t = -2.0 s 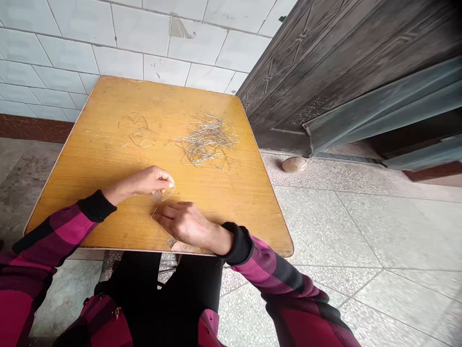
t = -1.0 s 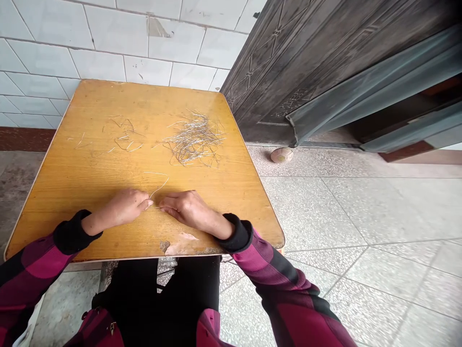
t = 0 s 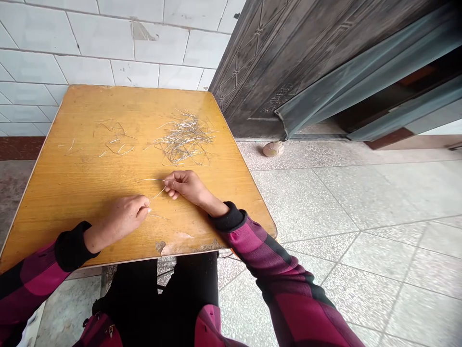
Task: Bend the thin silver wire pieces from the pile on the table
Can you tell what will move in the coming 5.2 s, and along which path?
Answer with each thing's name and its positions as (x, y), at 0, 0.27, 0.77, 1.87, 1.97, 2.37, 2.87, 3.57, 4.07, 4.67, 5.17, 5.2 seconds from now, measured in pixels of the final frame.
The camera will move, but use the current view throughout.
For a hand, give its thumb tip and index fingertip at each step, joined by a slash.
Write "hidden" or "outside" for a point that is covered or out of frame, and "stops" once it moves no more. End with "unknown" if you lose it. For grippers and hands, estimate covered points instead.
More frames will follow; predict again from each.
thin silver wire piece: (162, 190) (162, 191) (161, 194) (157, 205) (156, 207) (155, 207) (159, 199) (153, 205) stops
thin silver wire piece: (71, 146) (71, 146) (71, 146) (71, 146) (71, 146) (71, 146) (71, 146) (71, 146) (71, 154) (72, 170) (133, 190) (134, 192)
left hand: (146, 206)/(146, 211) (151, 213)/(154, 198) (151, 214)/(157, 202) (159, 215)/(156, 190) (158, 214)/(155, 190) (158, 214)/(156, 190) (157, 213)/(155, 192) (135, 185)/(137, 174) (87, 158)/(91, 160) (57, 158)/(56, 159) (131, 187)/(129, 183) (131, 188)/(130, 184)
right hand: (162, 183)/(164, 185) (164, 182)/(166, 185) (162, 183)/(165, 188) (177, 214)/(181, 211) (175, 217)/(180, 213) (176, 216)/(177, 215) (168, 217)/(171, 221) (190, 220)/(186, 214) (194, 220)/(191, 215) (194, 220)/(188, 216) (175, 218)/(174, 218) (175, 216)/(175, 218)

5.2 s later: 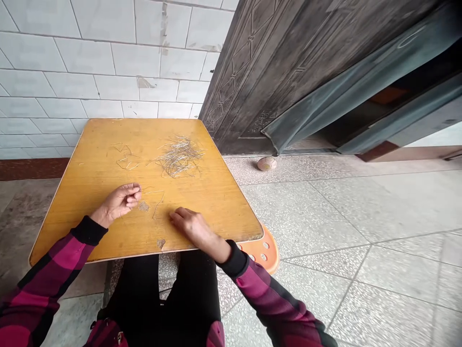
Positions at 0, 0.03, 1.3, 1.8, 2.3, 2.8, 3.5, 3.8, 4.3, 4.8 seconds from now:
thin silver wire piece: (140, 197) (141, 198) (162, 194) (160, 215) (160, 207) (157, 221) (162, 213) (162, 214) (169, 209) (166, 210)
left hand: (140, 192)/(138, 190) (140, 193)/(139, 191) (156, 209)/(160, 199) (149, 204)/(157, 210) (157, 207)/(161, 207) (155, 204)/(151, 213) (152, 201)/(149, 209) (150, 202)/(148, 212) (147, 204)/(147, 212) (162, 205)/(161, 211)
right hand: (175, 220)/(174, 221) (174, 219)/(174, 221) (167, 192)/(167, 194) (165, 201)/(162, 201) (159, 201)/(156, 203) (156, 209)/(154, 208) (163, 202)/(162, 206) (161, 205)/(160, 209) (168, 206)/(165, 208) (164, 207)/(163, 202)

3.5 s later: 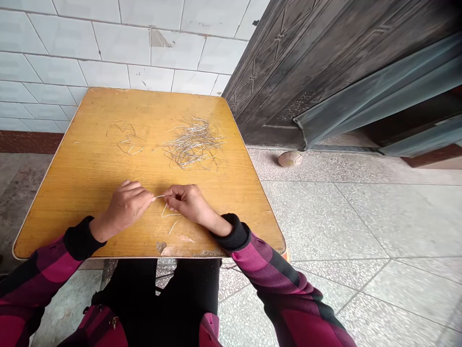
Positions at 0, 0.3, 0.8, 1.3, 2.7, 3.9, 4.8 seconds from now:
thin silver wire piece: (164, 210) (164, 211) (172, 206) (169, 207) (156, 180) (148, 202) (150, 218)
left hand: (152, 196)/(148, 204) (150, 197)/(146, 207) (146, 199)/(146, 207) (165, 202)/(162, 208) (138, 171)/(135, 175) (146, 180)/(144, 180) (162, 202)/(158, 205)
right hand: (166, 197)/(164, 201) (163, 200)/(162, 204) (171, 203)/(168, 205) (167, 203)/(166, 197) (169, 195)/(162, 187) (159, 219)/(146, 217) (157, 237)/(138, 230)

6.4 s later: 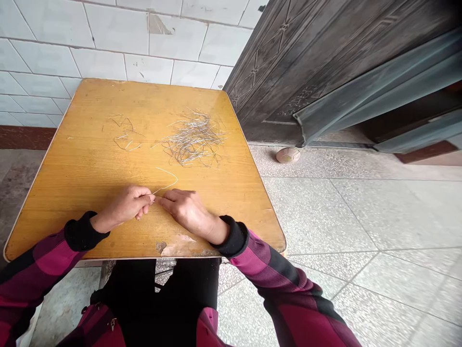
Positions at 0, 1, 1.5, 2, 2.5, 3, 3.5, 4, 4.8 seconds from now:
thin silver wire piece: (167, 186) (165, 185) (160, 182) (161, 181) (161, 180) (155, 176) (160, 181) (163, 186) (161, 190)
left hand: (154, 197)/(148, 208) (154, 198)/(146, 210) (152, 196)/(144, 207) (152, 196)/(143, 206) (154, 195)/(146, 206) (152, 189)/(147, 203) (152, 196)/(145, 208) (154, 196)/(159, 184) (156, 199)/(159, 182)
right hand: (162, 202)/(155, 201) (166, 201)/(161, 205) (177, 194)/(174, 200) (190, 179)/(190, 185) (176, 190)/(172, 189) (169, 195)/(165, 195) (177, 194)/(176, 198) (176, 201)/(175, 205) (179, 201)/(181, 201)

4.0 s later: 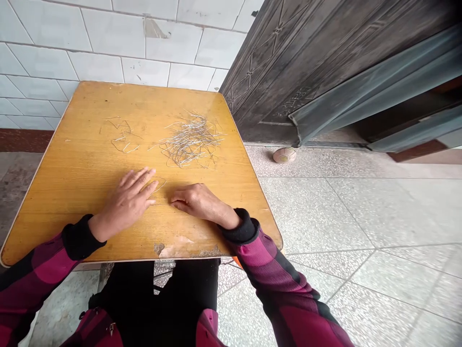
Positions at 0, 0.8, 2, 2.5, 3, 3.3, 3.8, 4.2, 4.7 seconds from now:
thin silver wire piece: (160, 187) (159, 191) (154, 189) (183, 170) stops
thin silver wire piece: (123, 145) (123, 145) (120, 148) (121, 145) (134, 173) (164, 194) (157, 204) (157, 201) (161, 199)
left hand: (152, 197)/(157, 185) (153, 201)/(157, 184) (120, 153)/(121, 153) (118, 148)/(118, 151) (130, 174)/(128, 174) (153, 201)/(153, 206) (154, 191)/(154, 193) (157, 191)/(155, 192) (153, 199)/(154, 200)
right hand: (174, 202)/(173, 206) (177, 202)/(179, 202) (183, 191)/(183, 195) (203, 166)/(199, 165) (199, 163)/(196, 163) (179, 190)/(171, 182) (164, 201)/(163, 203) (156, 205)/(162, 207) (163, 205)/(170, 205)

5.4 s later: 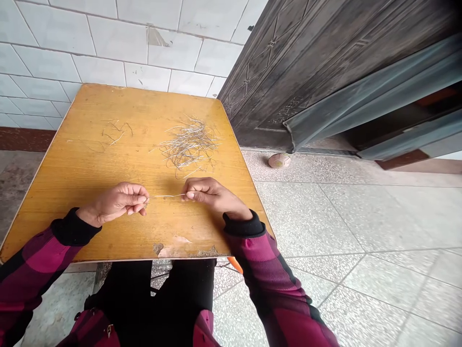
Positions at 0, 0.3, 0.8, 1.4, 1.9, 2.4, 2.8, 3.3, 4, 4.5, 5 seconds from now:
thin silver wire piece: (166, 196) (169, 189) (162, 193) (155, 202) (156, 194) (149, 189) (148, 199) (144, 214) (140, 221) (163, 191) (157, 182)
left hand: (147, 200)/(144, 204) (141, 194)/(139, 198) (146, 196)/(143, 200) (151, 204)/(153, 212) (150, 197)/(151, 200) (135, 183)/(141, 181) (133, 183)/(138, 178) (145, 191)/(147, 190) (150, 204)/(152, 210) (147, 188)/(143, 190) (151, 194)/(142, 206)
right hand: (187, 196)/(195, 206) (201, 186)/(210, 196) (207, 171)/(203, 171) (170, 202)/(157, 202) (169, 199)/(157, 193) (161, 207)/(152, 191) (156, 218)/(152, 207) (154, 227)/(143, 223) (147, 237)/(135, 233) (158, 208)/(153, 205) (163, 201)/(159, 203)

